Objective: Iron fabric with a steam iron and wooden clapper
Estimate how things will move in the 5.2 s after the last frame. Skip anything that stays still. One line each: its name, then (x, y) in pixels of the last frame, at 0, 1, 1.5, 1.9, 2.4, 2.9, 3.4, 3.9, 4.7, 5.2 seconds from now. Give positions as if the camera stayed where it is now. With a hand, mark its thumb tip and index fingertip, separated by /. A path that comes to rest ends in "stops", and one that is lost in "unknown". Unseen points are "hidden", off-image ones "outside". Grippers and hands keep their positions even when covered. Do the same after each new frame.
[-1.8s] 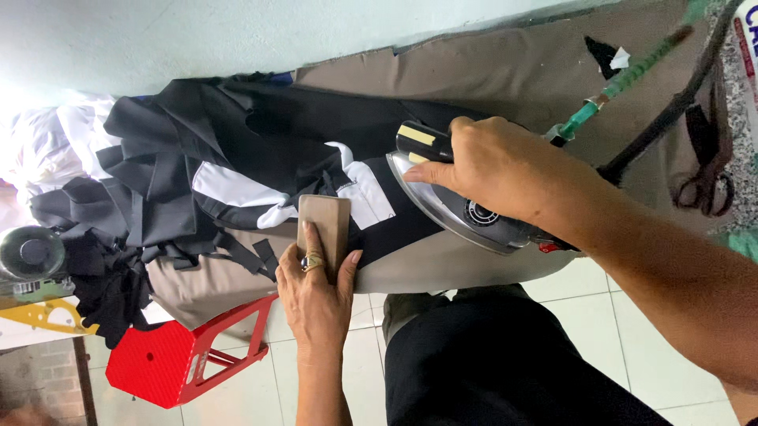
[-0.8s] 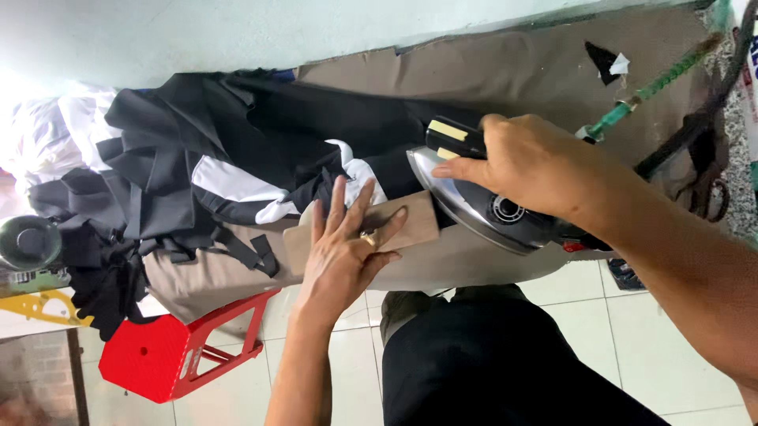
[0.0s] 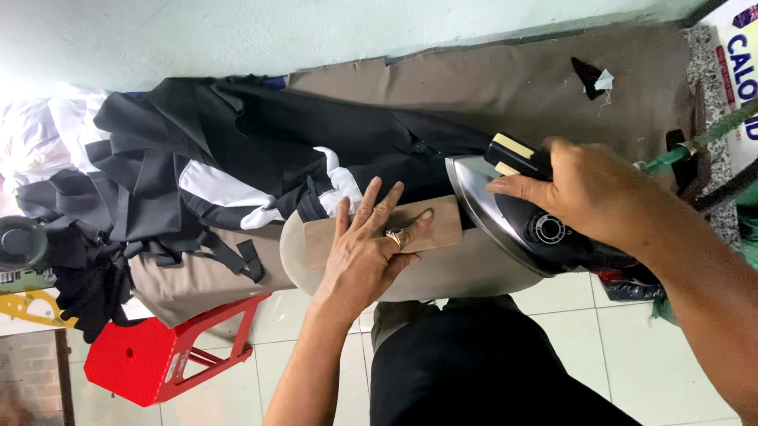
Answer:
steam iron with black handle: (553, 215) (632, 129) (621, 118) stops
wooden clapper block: (384, 232) (472, 215) (482, 218) (479, 217) (473, 218) (461, 223) (458, 226) (456, 225) (398, 240) (392, 263)
left hand: (412, 255)/(431, 214) (502, 230)/(520, 198) (358, 223)/(355, 217) (366, 226)/(362, 226) (372, 232)/(359, 220) (308, 221)/(300, 215) (369, 227)/(354, 225) (228, 235)/(222, 235) (404, 274)/(370, 219) (391, 306)/(378, 272)
right hand: (498, 189)/(559, 189) (606, 131)/(634, 150) (682, 130)/(692, 123) (454, 239)/(450, 201) (448, 255)/(435, 201) (437, 259)/(419, 212) (437, 263)/(417, 213) (435, 261)/(417, 213) (379, 282)/(376, 258) (531, 197)/(533, 175)

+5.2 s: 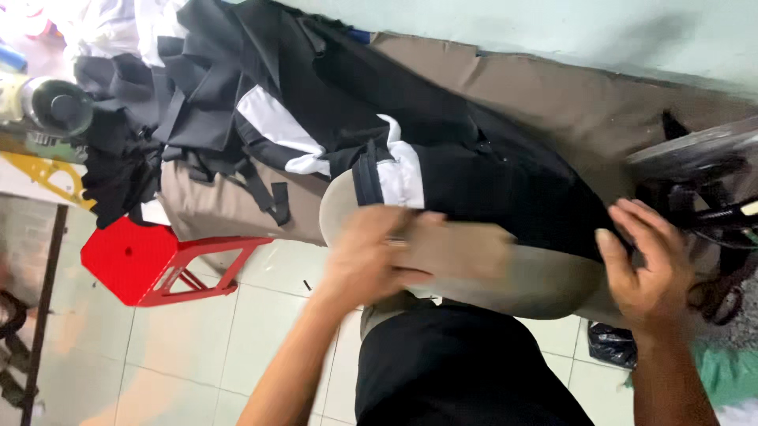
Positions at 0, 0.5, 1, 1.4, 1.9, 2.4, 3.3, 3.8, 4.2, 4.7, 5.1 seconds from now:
steam iron with black handle: (699, 189) (699, 189) (699, 189) (699, 189) (699, 189) (699, 189) (704, 185) (625, 207) (487, 211) (455, 181) (445, 163)
wooden clapper block: (441, 250) (292, 195) (270, 210) stops
black trousers with white lining: (450, 175) (450, 175) (459, 173) (428, 181) (419, 190) (416, 190) (377, 193) stops
left hand: (426, 290)/(419, 254) (305, 207)/(283, 182) (363, 166)/(352, 162) (291, 199)/(294, 204) (288, 216)/(293, 222) (370, 209)/(338, 169) (425, 256)/(423, 214) (372, 210)/(362, 171) (373, 203)/(355, 163) (366, 198)/(344, 159) (363, 193)/(344, 155)
right hand: (600, 232)/(608, 210) (564, 257)/(587, 215) (538, 282)/(564, 217) (473, 277)/(491, 206) (510, 274)/(557, 213) (473, 209)/(489, 152) (690, 211)/(736, 207) (639, 145)/(652, 157) (430, 187)/(491, 185) (393, 128)/(460, 157) (383, 91)/(444, 141)

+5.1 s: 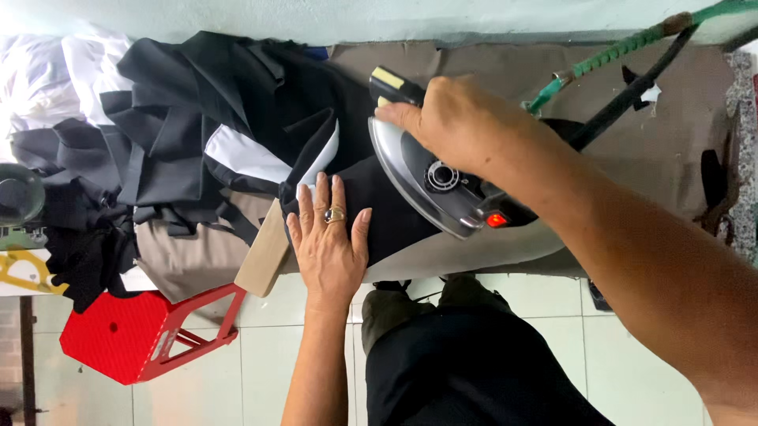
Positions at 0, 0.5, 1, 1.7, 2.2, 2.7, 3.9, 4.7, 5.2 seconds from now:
steam iron with black handle: (450, 168) (447, 163) (457, 201) (489, 203) (536, 234) (612, 240) (552, 195) (612, 191) (660, 211)
wooden clapper block: (265, 248) (265, 248) (265, 248) (268, 235) (374, 184) (369, 201) (380, 242) (416, 231) (460, 224)
left hand: (366, 214)/(336, 179) (365, 215)/(334, 181) (370, 221)/(335, 185) (285, 256)/(260, 226) (389, 203)/(366, 179) (394, 231)/(407, 176) (403, 265)/(413, 217) (436, 257)/(457, 208) (479, 250)/(503, 203)
right hand: (374, 108)/(446, 146) (394, 87)/(453, 145) (384, 158)/(457, 185) (417, 160)/(485, 176) (471, 242)/(503, 211) (564, 240)/(587, 229) (480, 158)/(530, 176) (558, 148)/(596, 159) (619, 181)/(649, 188)

